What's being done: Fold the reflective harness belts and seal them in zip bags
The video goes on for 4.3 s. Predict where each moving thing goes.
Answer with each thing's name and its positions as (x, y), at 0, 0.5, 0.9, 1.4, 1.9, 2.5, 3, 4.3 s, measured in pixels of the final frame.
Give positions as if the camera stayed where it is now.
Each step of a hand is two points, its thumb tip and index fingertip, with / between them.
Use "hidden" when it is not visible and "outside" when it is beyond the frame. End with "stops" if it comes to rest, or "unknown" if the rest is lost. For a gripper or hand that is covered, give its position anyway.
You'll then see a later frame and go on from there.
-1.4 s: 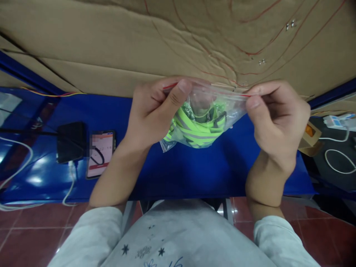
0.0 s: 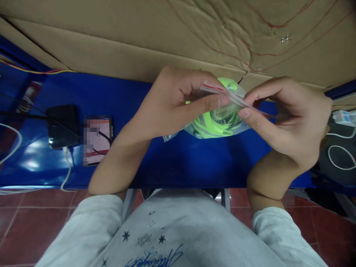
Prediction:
clear zip bag with neon reflective harness belt: (216, 115) (216, 124) (209, 129) (205, 128) (202, 127) (201, 126) (204, 122) (256, 114)
left hand: (231, 106)/(235, 103) (233, 109)/(231, 112) (219, 122)/(216, 123) (208, 118)/(205, 118) (207, 118)/(207, 116) (210, 118)/(207, 115) (213, 110)/(211, 109) (175, 95)/(163, 67)
right hand: (240, 110)/(244, 108) (235, 112)/(238, 114) (229, 125)/(228, 125) (217, 127)/(220, 124) (216, 121)/(219, 123) (212, 121)/(217, 122) (216, 112)/(216, 114) (278, 108)/(279, 93)

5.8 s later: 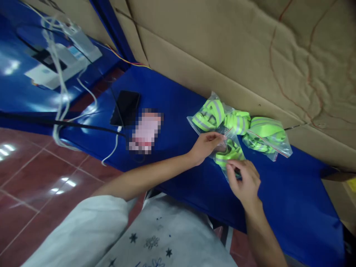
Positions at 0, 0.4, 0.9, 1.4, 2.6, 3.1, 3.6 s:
clear zip bag with neon reflective harness belt: (229, 154) (231, 157) (241, 171) (242, 171) (244, 164) (238, 160) (242, 157)
left hand: (227, 137)/(224, 140) (230, 150)/(227, 150) (235, 174)/(233, 170) (232, 157)/(227, 156) (235, 167)/(228, 155) (230, 159)/(224, 151) (232, 158)/(219, 152)
right hand: (227, 166)/(226, 163) (230, 160)/(232, 161) (230, 178)/(228, 177) (266, 191)/(263, 181) (269, 174)/(257, 168) (261, 173)/(246, 167) (272, 165)/(261, 165)

